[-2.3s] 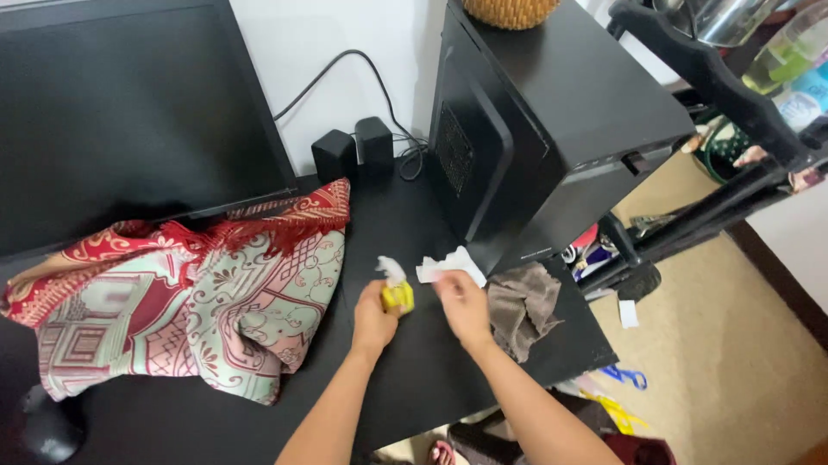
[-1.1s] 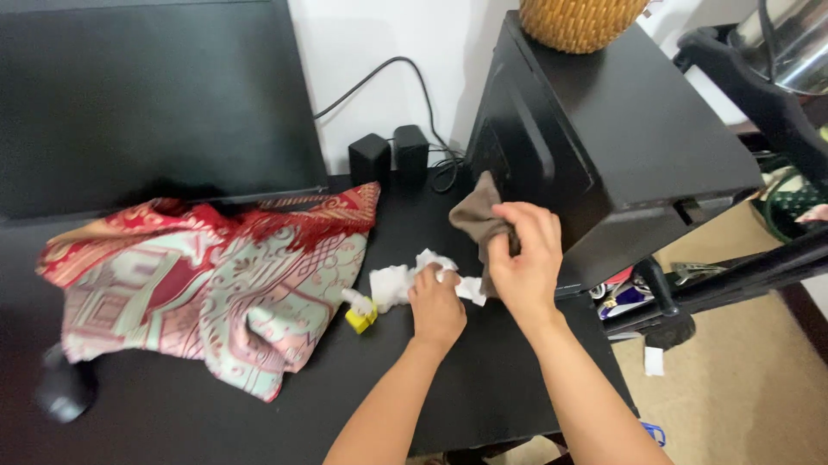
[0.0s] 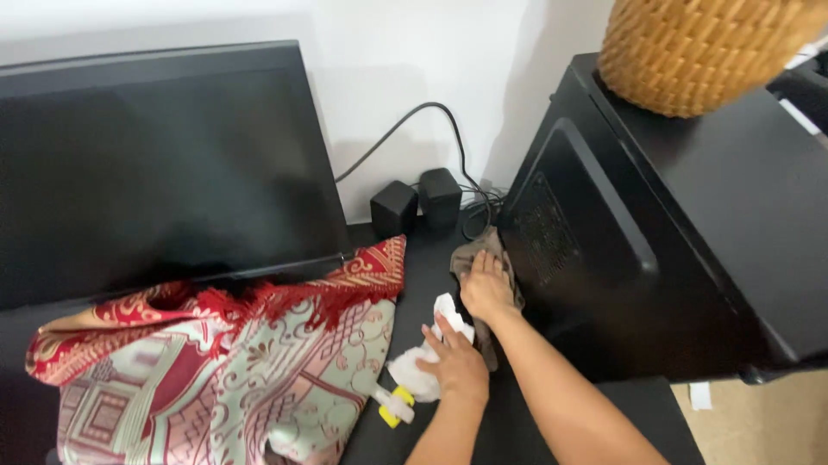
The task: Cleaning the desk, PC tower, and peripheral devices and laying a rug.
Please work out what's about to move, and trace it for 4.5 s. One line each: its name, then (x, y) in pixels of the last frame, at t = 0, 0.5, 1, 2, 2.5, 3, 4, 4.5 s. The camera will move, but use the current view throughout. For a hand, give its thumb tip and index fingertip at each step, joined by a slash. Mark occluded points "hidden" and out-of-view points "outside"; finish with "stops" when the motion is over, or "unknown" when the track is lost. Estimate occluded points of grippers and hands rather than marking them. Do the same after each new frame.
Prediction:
white tissue: (420, 364) (413, 366) (436, 374) stops
brown cleaning cloth: (476, 256) (469, 246) (492, 323) (488, 331) (446, 272) (474, 304) (470, 246) (465, 249)
small black speaker: (440, 196) (440, 196) (437, 200) (458, 255) (455, 266) (451, 279) (435, 184) (427, 195)
left hand: (466, 353)/(453, 331) (465, 341)/(452, 317) (455, 241)/(420, 217) (469, 281)/(437, 237) (443, 294)/(433, 287) (472, 307)/(428, 270) (449, 207)/(411, 176) (440, 217)/(406, 189)
right hand: (463, 275)/(484, 252) (469, 269)/(477, 241) (484, 350)/(488, 326) (498, 328)/(495, 313) (445, 286)/(446, 263) (479, 288)/(470, 280) (441, 253)/(465, 230) (419, 259)/(432, 235)

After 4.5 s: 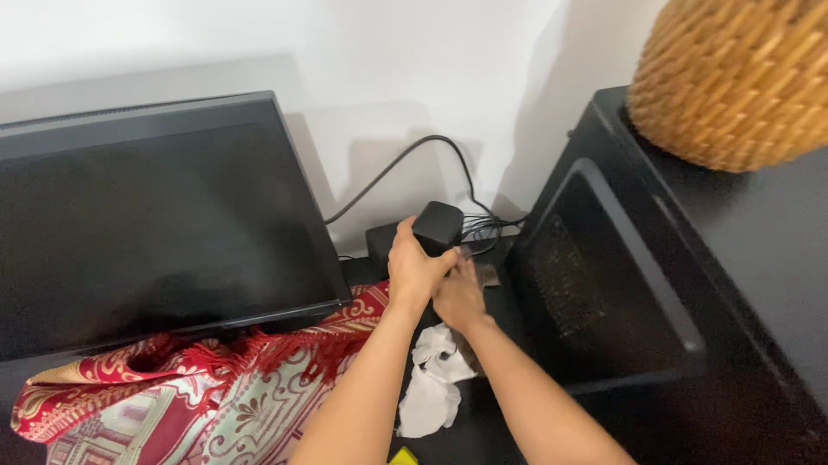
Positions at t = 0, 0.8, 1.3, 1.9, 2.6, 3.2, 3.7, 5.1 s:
brown cleaning cloth: (481, 276) (496, 404) (433, 263) (438, 297) (432, 254) (441, 279) (403, 316) (497, 274)
small black speaker: (439, 227) (509, 263) (505, 272) stops
small black speaker: (380, 245) (380, 245) (398, 251) (405, 243) (413, 217) (420, 217) (405, 224) (459, 270)
left hand: (454, 252)/(416, 220) (513, 287)/(479, 256) (405, 281)/(372, 230) (406, 270)/(377, 226) (430, 221)/(399, 226) (431, 216)/(392, 208) (419, 224)/(377, 205) (455, 278)/(465, 258)
right hand: (432, 285)/(445, 257) (476, 342)/(480, 330) (438, 253)/(442, 225) (453, 330)/(440, 303) (445, 270)/(447, 230) (444, 304)/(449, 273) (357, 285)/(359, 274) (498, 314)/(499, 283)

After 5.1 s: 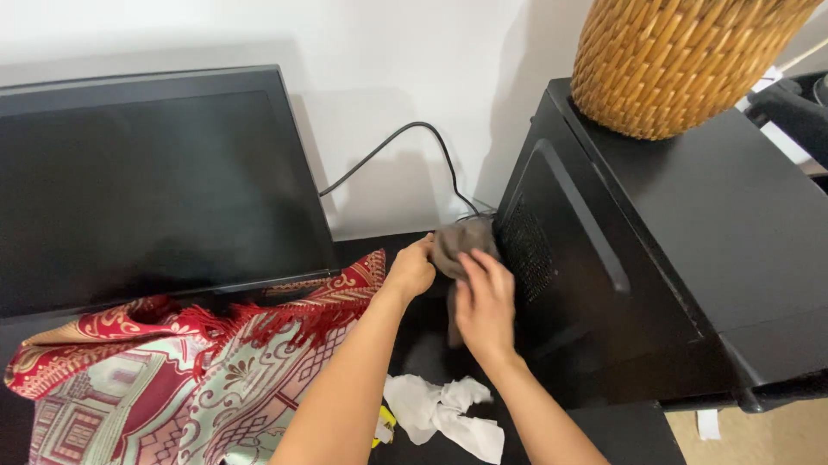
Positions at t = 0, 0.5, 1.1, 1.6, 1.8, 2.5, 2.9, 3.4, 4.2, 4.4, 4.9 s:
white tissue: (442, 411) (442, 411) (442, 411) (442, 411) (442, 411) (442, 411) (442, 411) (442, 411) (461, 291) (463, 234) (426, 233)
brown cleaning cloth: (462, 248) (449, 262) (444, 303) (439, 324) (397, 302) (376, 263) (378, 306) (463, 330) (464, 349) stops
small black speaker: (433, 253) (433, 248) (445, 255) (433, 263) (433, 263) (433, 263) (433, 263) (433, 263) (432, 247) (425, 255) (410, 254)
red patterned prayer rug: (194, 381) (194, 381) (194, 381) (203, 377) (200, 382) (184, 396) (189, 388) (178, 378) (188, 363) stops
left hand: (431, 262)/(440, 245) (425, 262)/(428, 245) (426, 253)/(432, 231) (373, 312)/(370, 287) (337, 312)/(341, 299) (296, 326)/(295, 293) (307, 336)/(304, 297) (365, 317)/(371, 298) (442, 281)/(401, 227) (435, 283)/(409, 240) (414, 272)/(406, 241)
right hand: (463, 284)/(464, 255) (464, 270)/(463, 243) (422, 322)/(421, 301) (442, 363)/(431, 328) (404, 344)/(390, 309) (355, 270)/(346, 259) (389, 318)/(369, 296) (463, 334)/(458, 299) (475, 286)/(473, 268) (457, 250)/(464, 222) (408, 255)/(418, 235)

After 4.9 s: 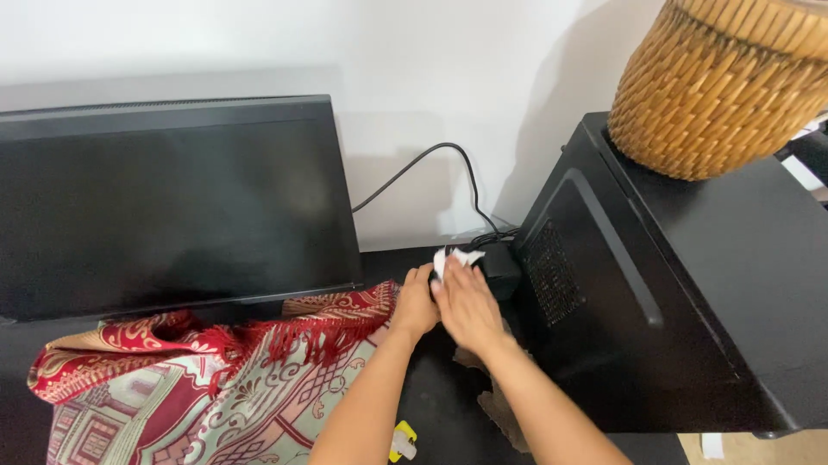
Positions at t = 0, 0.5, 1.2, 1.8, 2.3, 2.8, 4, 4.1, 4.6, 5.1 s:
white tissue: (453, 260) (466, 268) (468, 312) (491, 247) (441, 285) (409, 314) (440, 363) (439, 370) (465, 428) (465, 428)
small black speaker: (435, 279) (441, 285) (447, 267) (459, 265) (459, 274) stops
red patterned prayer rug: (213, 387) (213, 387) (213, 387) (213, 387) (222, 385) (216, 402) (213, 412) (215, 404) (188, 450) outside
left hand: (438, 296)/(431, 265) (445, 311)/(432, 265) (449, 294)/(433, 247) (459, 293)/(441, 240) (375, 311)/(370, 286) (358, 364)/(329, 302) (372, 383)/(367, 352) (335, 396)/(327, 364) (351, 293)/(361, 304) (306, 358)/(326, 358)
right hand: (437, 283)/(446, 262) (463, 279)/(462, 272) (478, 297)/(478, 286) (500, 273)/(486, 256) (454, 294)/(447, 287) (423, 327)/(415, 319) (447, 380)/(442, 365) (452, 381)/(440, 364) (411, 393)/(414, 347) (336, 433)/(323, 390)

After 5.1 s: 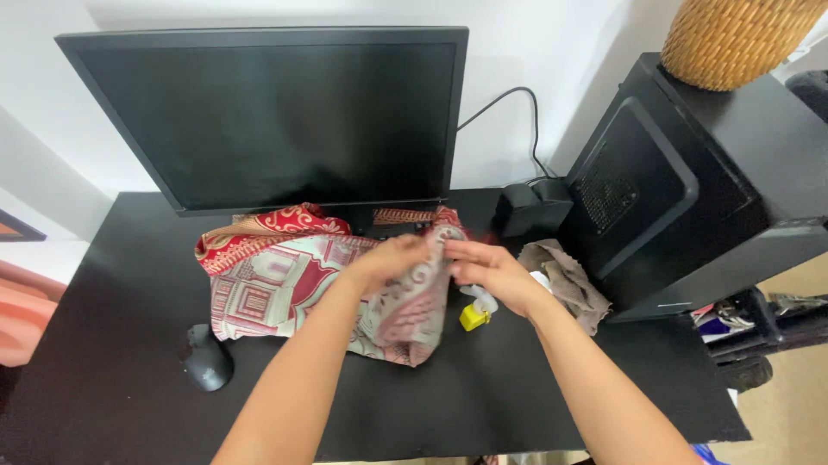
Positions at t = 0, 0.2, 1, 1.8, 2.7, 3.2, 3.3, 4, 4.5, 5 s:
small yellow spray bottle: (476, 311) (472, 311) (541, 314) stops
red patterned prayer rug: (323, 282) (327, 282) (352, 291) (351, 286) (333, 333) (370, 337) (366, 348) (362, 335) (377, 339) (366, 334)
black computer mouse: (206, 358) (206, 358) (206, 358) (213, 342) (177, 242) (359, 277) (388, 277) (453, 296) (465, 305) (464, 302)
left hand: (427, 234)/(432, 246) (425, 286)/(427, 271) (383, 275)/(384, 262) (237, 357)/(175, 339) (201, 275)/(130, 233) (369, 306)/(331, 247) (396, 313)/(361, 254) (475, 323)/(429, 283) (376, 305)/(363, 282) (251, 307)/(185, 298)
right hand: (460, 270)/(445, 248) (473, 313)/(478, 279) (504, 274)/(511, 245) (366, 279)/(358, 263) (225, 397)/(227, 385) (462, 349)/(509, 323) (478, 343)/(532, 316) (496, 293)/(505, 264) (462, 292)/(468, 279) (350, 283)/(363, 266)

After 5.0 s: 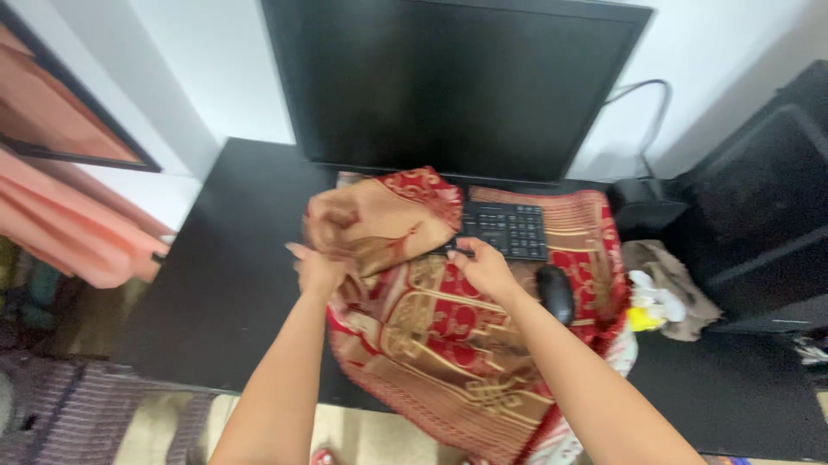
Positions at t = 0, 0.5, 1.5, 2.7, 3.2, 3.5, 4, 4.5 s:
red patterned prayer rug: (453, 310) (459, 314) (410, 303) (395, 320) (378, 319) (382, 309) (399, 299) (387, 297)
left hand: (348, 265)/(288, 246) (299, 213)/(314, 225) (222, 272)/(203, 256) (224, 322)/(232, 313) (195, 320)/(184, 307) (198, 289)/(190, 286) (251, 248)/(247, 228) (302, 208)/(298, 218)
right hand: (451, 257)/(460, 244) (355, 254)/(360, 249) (287, 323)/(309, 286) (322, 370)/(337, 340) (256, 376)/(276, 342) (282, 322)/(292, 315) (318, 222)/(331, 230) (309, 218)/(309, 213)

